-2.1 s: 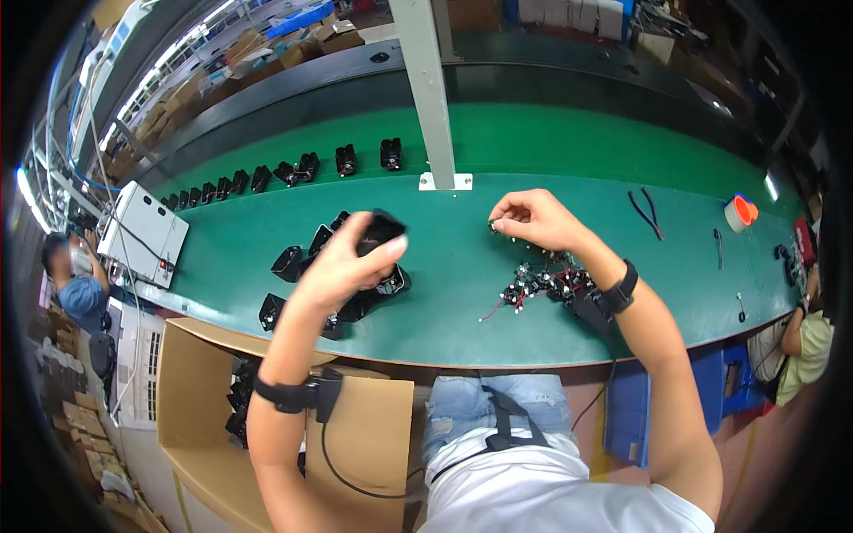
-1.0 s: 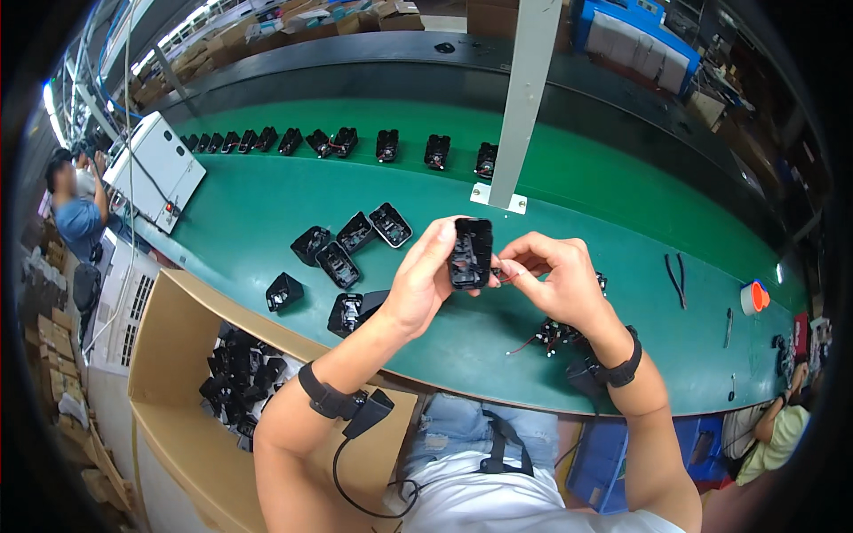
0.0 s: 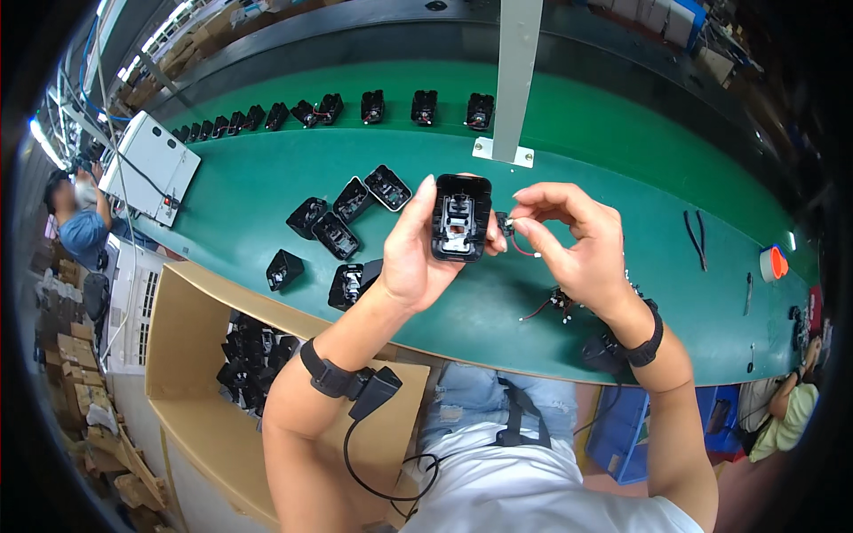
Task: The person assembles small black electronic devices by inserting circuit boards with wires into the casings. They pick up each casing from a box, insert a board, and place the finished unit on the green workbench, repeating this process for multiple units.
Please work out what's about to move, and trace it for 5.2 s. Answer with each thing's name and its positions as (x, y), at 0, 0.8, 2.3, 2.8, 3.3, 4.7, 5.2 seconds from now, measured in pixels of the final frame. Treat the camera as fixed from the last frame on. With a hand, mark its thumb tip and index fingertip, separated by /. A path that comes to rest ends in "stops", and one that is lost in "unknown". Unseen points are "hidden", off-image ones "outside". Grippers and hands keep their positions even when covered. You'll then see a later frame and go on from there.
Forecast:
black plastic casing: (461, 217) (501, 231) (496, 240) (504, 237) (525, 246) hidden (451, 106)
small wired circuit board: (507, 225) (501, 240) (496, 258) (497, 260) hidden hidden hidden
left hand: (415, 174)/(487, 183) (465, 196)/(492, 195) (487, 204)/(486, 214) (493, 212)/(485, 211) (502, 226)/(494, 228) (453, 198)/(436, 180) (411, 278)/(394, 235)
right hand: (521, 221)/(523, 195) (529, 260)/(518, 233) (507, 252)/(505, 229) (504, 260)/(516, 240) (519, 264)/(529, 254) (453, 136)/(457, 114) (447, 148)/(446, 124)

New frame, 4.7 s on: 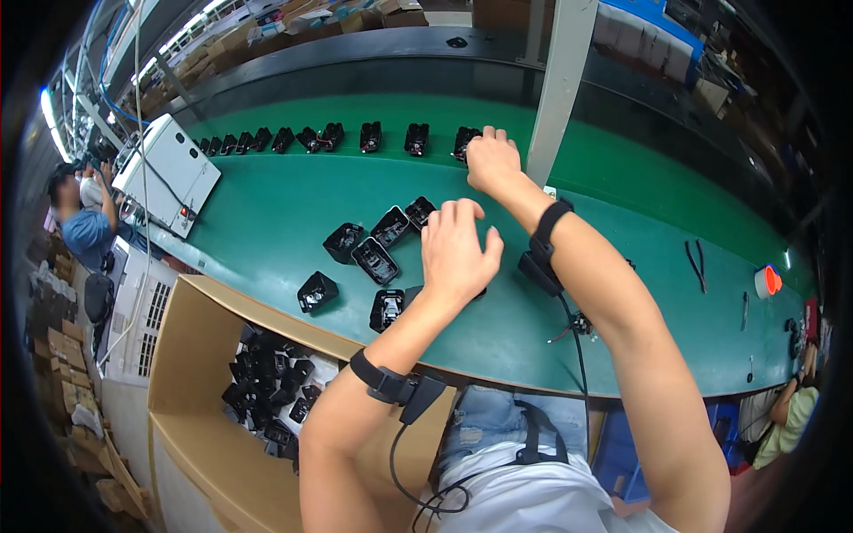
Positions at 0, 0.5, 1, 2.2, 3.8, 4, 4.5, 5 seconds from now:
black plastic casing: hidden (493, 144) (454, 144) stops
black plastic casing: (464, 279) (464, 279) (532, 297) (539, 275) (574, 280) (577, 281) (580, 280) (562, 289)
small wired circuit board: hidden hidden hidden (556, 272) (553, 299) (553, 304) hidden hidden
left hand: (488, 229)/(472, 212) (440, 304)/(424, 263) (512, 328)/(497, 278) (540, 278)/(530, 272) (549, 323)/(552, 252) (551, 327)/(553, 254) (552, 328)/(555, 237) (567, 309)/(553, 220)
right hand: (479, 171)/(483, 151) (479, 182)/(478, 160) (604, 348)/(588, 334) (568, 270)/(557, 265) (558, 298)/(565, 291) (557, 301)/(564, 294) (560, 324)/(556, 305) (571, 291)/(556, 303)

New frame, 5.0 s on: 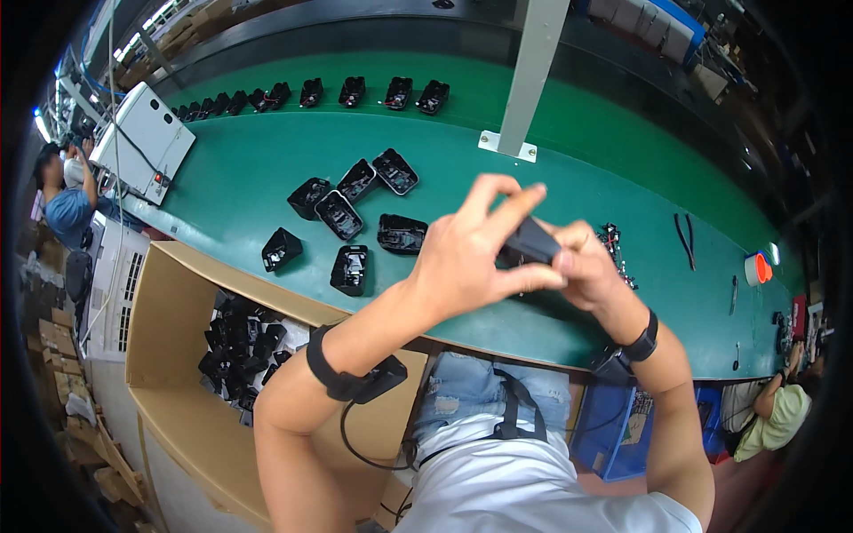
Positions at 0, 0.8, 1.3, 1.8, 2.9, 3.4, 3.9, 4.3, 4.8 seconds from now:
black plastic casing: (529, 241) (451, 100) (445, 96) stops
black plastic casing: (403, 235) hidden hidden (469, 237) (500, 233) (516, 238) (519, 204) (508, 222) (459, 104)
small wired circuit board: hidden hidden (524, 259) (527, 225) (500, 240) (507, 262) hidden hidden hidden
left hand: (543, 273)/(528, 173) (429, 262)/(423, 216) (467, 261)/(455, 211) (475, 245)/(481, 198) (486, 263)/(496, 196) (479, 230)/(508, 203) (475, 182)/(499, 168) (491, 186)/(512, 183) (448, 176)/(432, 145)
right hand: (547, 252)/(531, 266) (450, 132)/(458, 122) (534, 253)/(547, 243) (530, 230)/(527, 219) (515, 242)/(514, 233) (525, 265)/(527, 257) (516, 257)/(519, 210) (523, 257)/(514, 229) (460, 125)/(459, 112)

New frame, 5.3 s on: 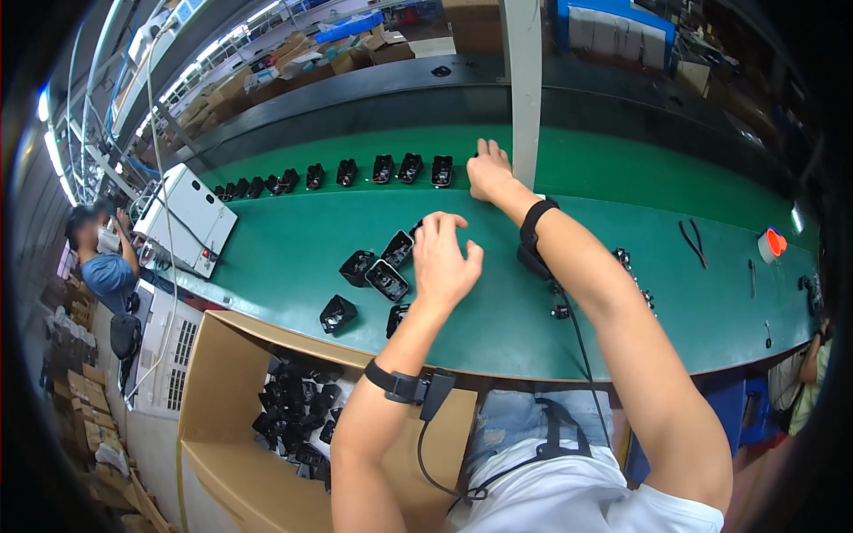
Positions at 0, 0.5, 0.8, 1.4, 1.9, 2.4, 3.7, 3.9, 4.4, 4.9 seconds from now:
black plastic casing: (426, 236) (427, 235) (471, 250) (528, 281) (539, 271) (547, 278) (531, 275) (481, 186) (477, 167) (475, 175)
black plastic casing: (397, 249) (390, 246) (425, 238) (446, 237) (446, 237) (446, 237) (446, 237) (448, 237) (451, 236) (493, 258)
left hand: (467, 245)/(457, 224) (440, 270)/(419, 238) (468, 273)/(460, 252) (526, 310)/(522, 268) (535, 311)/(525, 240) (544, 315)/(535, 246) (503, 240)/(499, 233) (455, 236)/(434, 206) (468, 267)/(452, 239) (495, 275)/(482, 243)
right hand: (482, 181)/(479, 166) (570, 278)/(560, 262) (550, 291)/(546, 280) (557, 287)/(555, 278) (565, 287)/(561, 279) (554, 296)/(554, 286) (552, 286)/(539, 288) (489, 212)/(483, 195) (479, 188)/(484, 177) (567, 282)/(590, 280)

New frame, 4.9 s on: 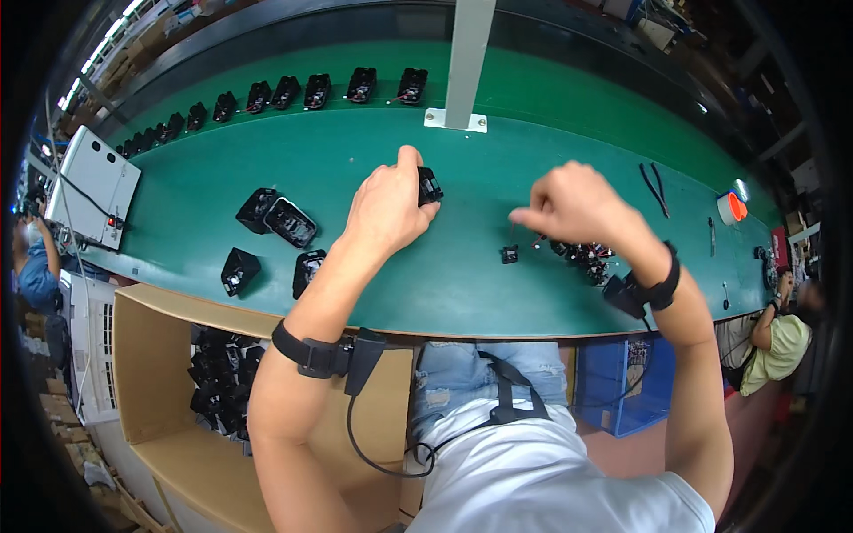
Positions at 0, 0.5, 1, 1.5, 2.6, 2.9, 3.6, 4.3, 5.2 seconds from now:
black plastic casing: (425, 187) (453, 214) (480, 232) (484, 233) (501, 215) (506, 230) (502, 252) (498, 223) (504, 252)
small wired circuit board: hidden (518, 225) (507, 234) (506, 245) hidden hidden (507, 268) hidden (511, 266)
left hand: (429, 207)/(411, 168) (455, 235)/(451, 193) (486, 262)/(485, 214) (490, 264)/(496, 215) (503, 190)/(516, 211) (514, 208)/(524, 218) (504, 270)/(518, 222) (501, 202)/(508, 226) (504, 279)/(518, 218)
right hand: (519, 218)/(546, 217) (518, 223)/(512, 216) (511, 237)/(510, 228) (509, 245)/(517, 241) (517, 254)/(513, 226) (530, 262)/(515, 238) (518, 275)/(521, 268) (523, 261)/(512, 235) (523, 267)/(533, 256)

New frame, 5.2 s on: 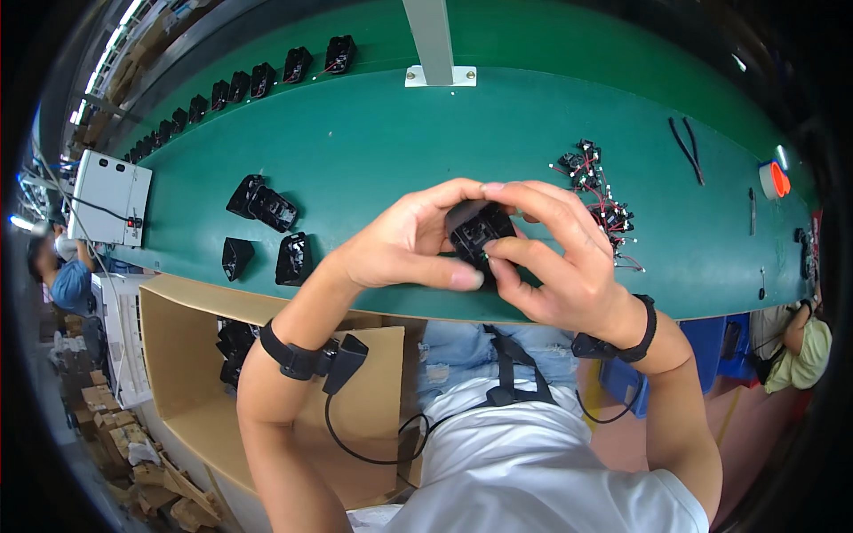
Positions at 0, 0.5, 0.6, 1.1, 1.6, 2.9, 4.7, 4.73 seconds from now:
black plastic casing: (481, 236) (476, 220) (478, 219) (480, 219) (471, 226) (361, 99) (338, 52) (338, 52)
black plastic casing: (295, 259) (295, 259) (295, 259) (295, 259) (295, 259) (295, 259) (463, 184) (466, 188)
small wired circuit board: (486, 253) (488, 246) (486, 244) (489, 235) hidden hidden hidden hidden
small wired circuit board: (513, 196) (513, 196) (513, 196) (513, 196) (513, 196) (513, 196) (505, 172) (499, 183)
left hand: (472, 272)/(502, 191) (478, 252)/(492, 187) (485, 248)/(496, 187) (479, 227)/(492, 189) (495, 216)/(499, 203) (269, 220)/(279, 208) (463, 215)/(474, 169) (462, 220)/(477, 172)
right hand: (505, 253)/(512, 243) (508, 240)/(513, 231) (504, 240)/(508, 232) (512, 237)/(516, 229) (508, 248)/(519, 244) (371, 114)/(365, 108) (516, 170)/(516, 162) (515, 181)/(514, 172)

